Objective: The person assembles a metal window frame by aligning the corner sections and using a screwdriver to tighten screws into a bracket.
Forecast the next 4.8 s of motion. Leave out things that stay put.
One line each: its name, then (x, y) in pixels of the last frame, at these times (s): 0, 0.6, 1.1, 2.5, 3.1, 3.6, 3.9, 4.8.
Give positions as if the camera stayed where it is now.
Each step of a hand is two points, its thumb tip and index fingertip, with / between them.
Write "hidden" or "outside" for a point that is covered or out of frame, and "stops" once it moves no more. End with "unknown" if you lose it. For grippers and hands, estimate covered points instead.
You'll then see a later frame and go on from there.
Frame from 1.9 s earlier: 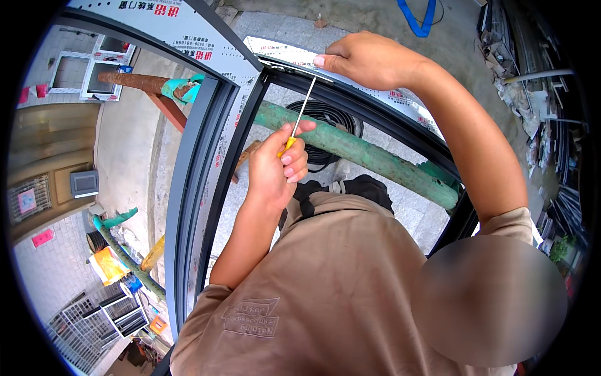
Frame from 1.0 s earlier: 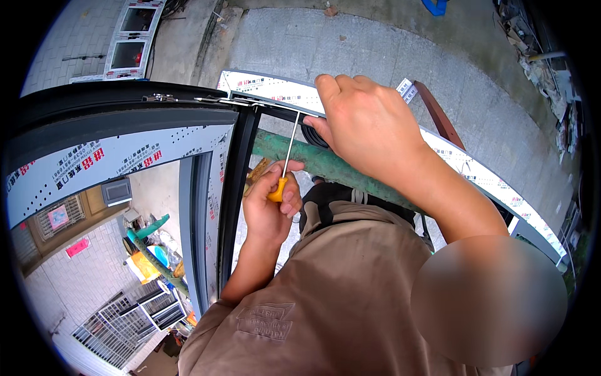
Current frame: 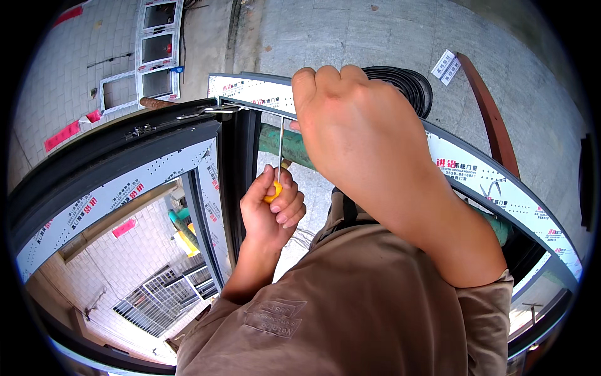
yellow-handled screwdriver: (279, 177) (286, 178) (272, 218) (219, 56) (220, 53) (216, 54) (212, 59) (204, 74)
left hand: (263, 166)/(283, 185) (273, 169)/(290, 186) (276, 228)/(282, 225) (213, 52)/(229, 52) (214, 49)/(227, 51) (212, 51)/(224, 52) (205, 55)/(220, 58) (195, 69)/(213, 71)
right hand: (314, 121)/(325, 106) (320, 117)/(328, 103) (317, 121)/(332, 99) (257, 104)/(269, 67) (258, 97)/(267, 69) (256, 98)/(266, 66) (256, 102)/(267, 66) (268, 101)/(265, 69)

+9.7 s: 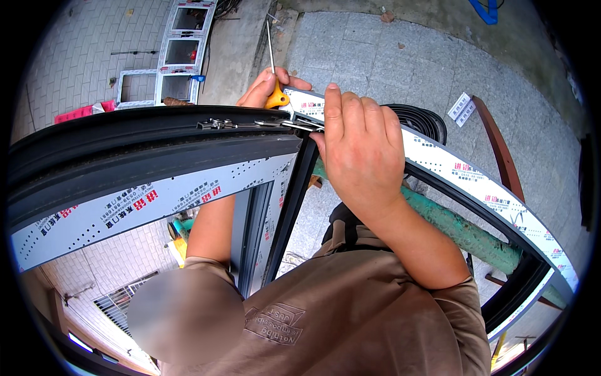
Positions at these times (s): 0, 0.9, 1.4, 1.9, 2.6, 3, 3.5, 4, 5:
right hand: (325, 135)/(335, 91) (326, 137)/(335, 91) (326, 132)/(336, 91) (335, 127)/(338, 92) (326, 131)/(336, 92) (323, 139)/(335, 91) (323, 138)/(336, 91) (321, 139)/(336, 91) (317, 139)/(337, 91)

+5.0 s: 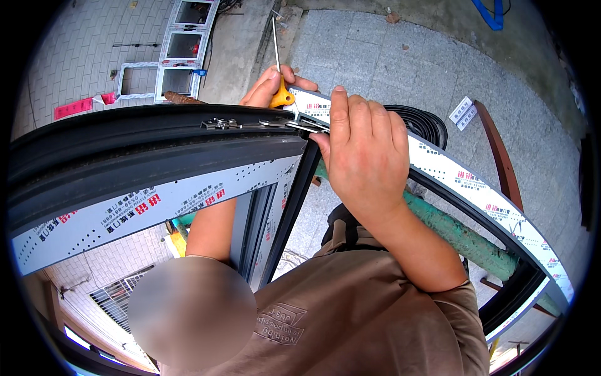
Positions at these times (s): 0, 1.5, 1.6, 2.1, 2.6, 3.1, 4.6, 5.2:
yellow-handled screwdriver: (281, 82) (277, 85) (277, 85) (276, 89) (274, 89) (271, 87) (191, 237) (324, 206)
left hand: (273, 72)/(290, 81) (267, 74)/(288, 83) (266, 74)/(288, 83) (262, 78)/(286, 87) (257, 80)/(282, 87) (252, 77)/(277, 83) (199, 243)/(213, 233) (329, 212)/(341, 205)
right hand: (320, 140)/(343, 93) (326, 142)/(342, 96) (325, 142)/(342, 96) (339, 133)/(344, 106) (334, 130)/(342, 106) (338, 131)/(339, 105) (335, 126)/(352, 102) (339, 128)/(358, 110)

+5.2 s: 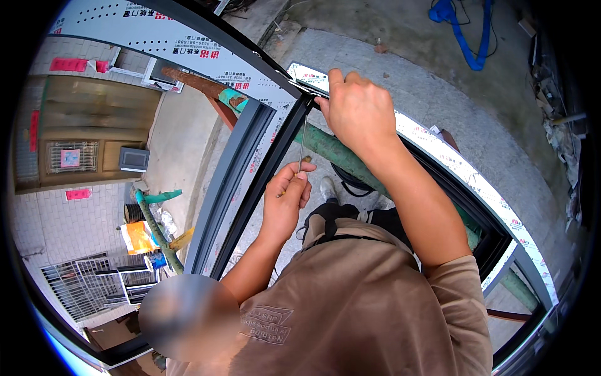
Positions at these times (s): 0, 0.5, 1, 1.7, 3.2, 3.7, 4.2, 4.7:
yellow-handled screwdriver: (300, 167) (299, 148) (293, 145) (291, 145) (293, 140) (290, 146) (293, 152) (288, 170)
left hand: (303, 172)/(314, 171) (302, 151)/(313, 150) (297, 148)/(305, 143) (295, 148)/(293, 138) (287, 145)/(305, 146) (292, 150)/(289, 137) (299, 151)/(299, 147) (294, 171)/(295, 175)

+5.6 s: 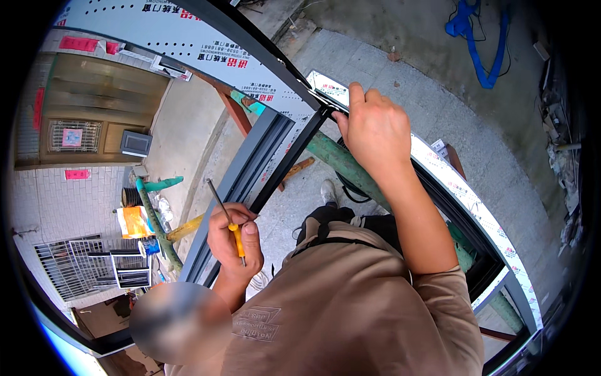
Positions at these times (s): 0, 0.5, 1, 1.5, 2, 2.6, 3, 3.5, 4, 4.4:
yellow-handled screwdriver: (232, 226) (209, 228) (215, 205) (216, 200) (218, 201) (219, 196) (204, 209) (215, 139) hidden hidden
left hand: (248, 223)/(241, 220) (218, 232)/(202, 218) (224, 227)/(209, 204) (222, 225)/(209, 203) (227, 227)/(210, 203) (227, 225)/(211, 200) (196, 220)/(203, 199) (221, 149)/(226, 149) (257, 170)/(264, 158) (258, 157)/(265, 151)
right hand: (340, 117)/(357, 98) (340, 116)/(358, 100) (339, 114)/(357, 103) (322, 104)/(339, 92) (324, 103)/(340, 93) (324, 101)/(338, 93) (327, 105)/(342, 95) (324, 106)/(339, 94) (327, 110)/(340, 92) (326, 115)/(341, 91)

